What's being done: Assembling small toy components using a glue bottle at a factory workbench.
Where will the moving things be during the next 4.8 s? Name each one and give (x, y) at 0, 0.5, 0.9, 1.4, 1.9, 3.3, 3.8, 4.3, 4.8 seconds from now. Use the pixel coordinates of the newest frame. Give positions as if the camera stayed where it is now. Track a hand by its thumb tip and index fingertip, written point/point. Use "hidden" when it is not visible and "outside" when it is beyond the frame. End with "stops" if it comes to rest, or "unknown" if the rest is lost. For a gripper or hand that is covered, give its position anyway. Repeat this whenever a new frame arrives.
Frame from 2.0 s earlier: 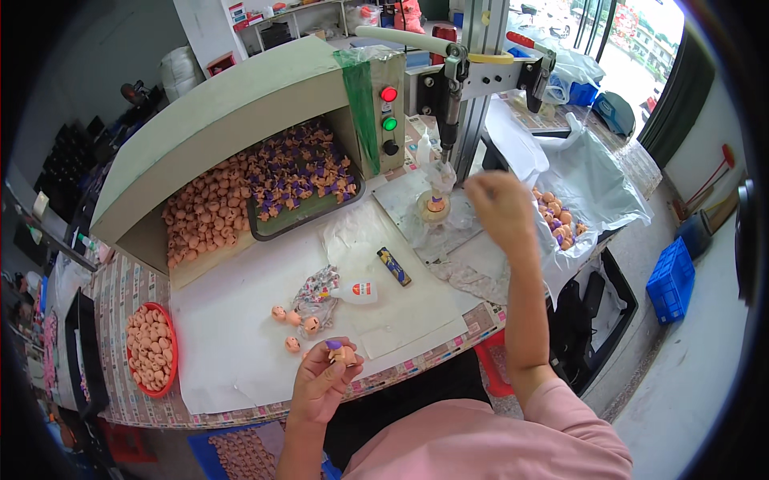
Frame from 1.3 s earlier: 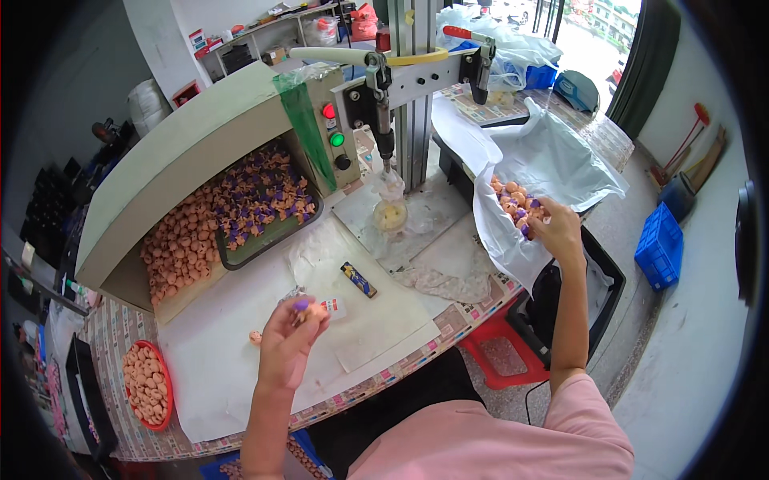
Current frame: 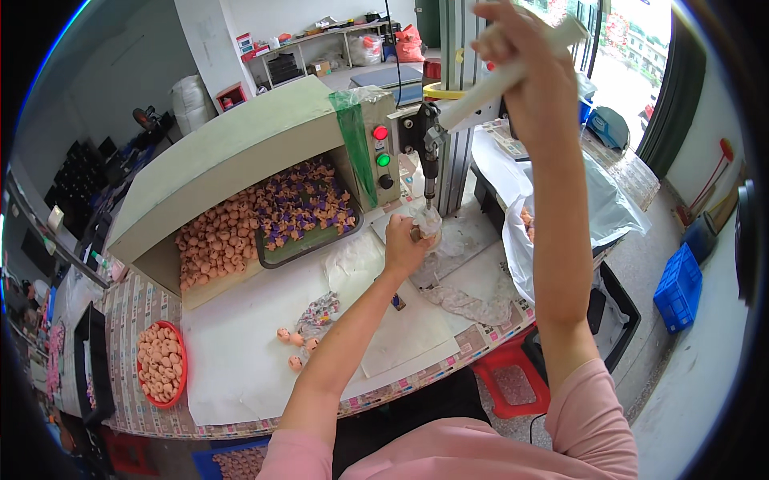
white glue bottle with yellow tip: (359, 314) (359, 314) (359, 314) (365, 321) (414, 356) (414, 364) (415, 366) (419, 366) (386, 331)
white press lever handle: (511, 74) (497, 177) stops
peach doll head: (311, 344) (311, 344) (311, 344) (313, 341) (357, 357) (363, 359) (363, 359) (362, 360) (351, 362)
left hand: (427, 239)/(419, 226) (348, 290)/(346, 271) (306, 350)/(298, 332) (314, 351)/(310, 338) (353, 364)/(349, 349) (361, 368)/(353, 351) (360, 369)/(353, 351) (360, 370)/(352, 352) (350, 373)/(339, 356)
right hand: (494, 34)/(473, 27) (505, 241)/(508, 204) (374, 316)/(367, 300) (360, 332)/(359, 311) (387, 366)/(400, 344) (391, 370)/(399, 351) (391, 373)/(398, 352) (393, 372)/(405, 354) (369, 339)/(376, 322)

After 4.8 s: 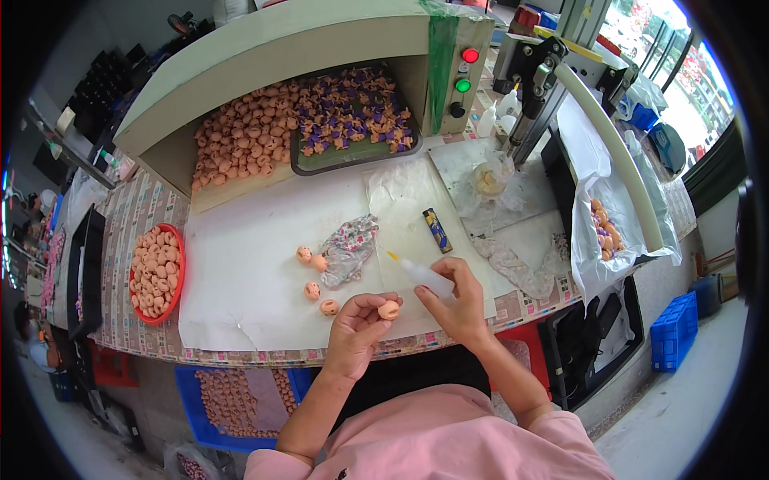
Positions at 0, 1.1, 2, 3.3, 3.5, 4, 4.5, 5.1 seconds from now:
white glue bottle with yellow tip: (429, 280) (394, 249) stops
peach doll head: (489, 180) (489, 180) (489, 180) (489, 180) (491, 180) (493, 247) (475, 314) (472, 322)
purple doll body: hidden hidden hidden (511, 174) (514, 196) (519, 253) (514, 323) (520, 328)
peach doll head: (388, 310) (352, 321) (399, 342) (386, 340) (410, 338) (425, 304) (505, 182) (504, 188)
purple doll body: hidden (352, 204) (408, 339) (397, 330) (425, 331) (436, 293) (509, 177) (537, 181)
left hand: (390, 325)/(382, 302) (348, 336)/(346, 314) (389, 348)/(394, 334) (383, 347)/(385, 330) (410, 349)/(413, 329) (429, 309)/(432, 289) (513, 189)/(505, 176) (501, 38)/(506, 48)
right hand: (422, 288)/(436, 270) (372, 191)/(369, 180) (412, 348)/(407, 328) (532, 200)/(526, 189) (508, 194)/(501, 177) (513, 258)/(521, 246) (508, 326)/(514, 315) (513, 333)/(519, 323)

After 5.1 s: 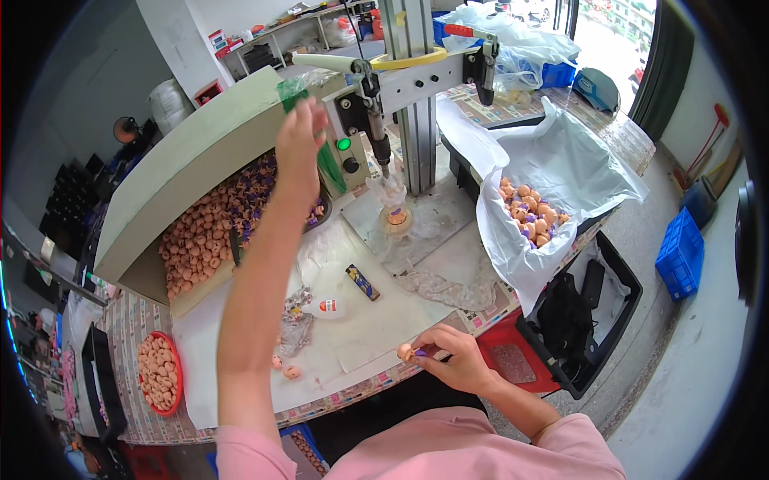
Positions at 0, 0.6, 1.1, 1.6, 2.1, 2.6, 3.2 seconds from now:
white press lever handle: (324, 61) (424, 134) (450, 165) stops
peach doll head: (405, 352) (392, 357) (390, 358) (401, 361) (400, 360) (410, 337) (356, 372)
purple doll body: (419, 353) (401, 363) (400, 360) (415, 358) (416, 357) (443, 337) (377, 378)
left hand: (302, 106)/(322, 104) (528, 234)/(517, 172) (347, 192)/(348, 193) (347, 164)/(357, 172) (348, 164)/(356, 171) (377, 249)/(378, 236) (360, 378)/(373, 379)
right hand: (415, 358)/(416, 348) (397, 368)/(396, 357) (398, 366)/(399, 355) (411, 364)/(413, 352) (413, 365)/(415, 353) (438, 345)/(440, 331) (371, 387)/(379, 372)

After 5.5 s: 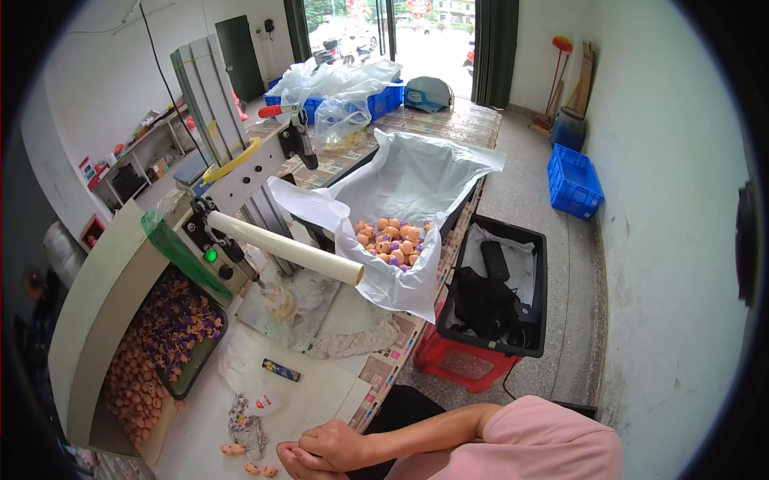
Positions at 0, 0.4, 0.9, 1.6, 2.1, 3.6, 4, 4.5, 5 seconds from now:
white glue bottle with yellow tip: (264, 403) (264, 403) (264, 403) (258, 409) (312, 420) (311, 430) (319, 433) stops
peach doll head: hidden hidden (278, 455) (261, 460) (264, 453) (268, 452) stops
purple doll body: hidden hidden (305, 412) (294, 416) (286, 419) stops
left hand: (293, 446)/(301, 444) (298, 451)/(307, 452) (267, 465)/(264, 450) (265, 468)/(249, 453) (265, 460)/(256, 445) (268, 458)/(262, 444) (275, 459)/(262, 449) (280, 459)/(264, 449) (283, 459)/(267, 448)
right hand: (299, 453)/(312, 451) (303, 458)/(308, 448) (311, 427)/(290, 415) (254, 424)/(239, 409) (288, 451)/(279, 427) (287, 456)/(279, 436) (294, 459)/(287, 439) (297, 460)/(289, 441) (300, 457)/(295, 439)

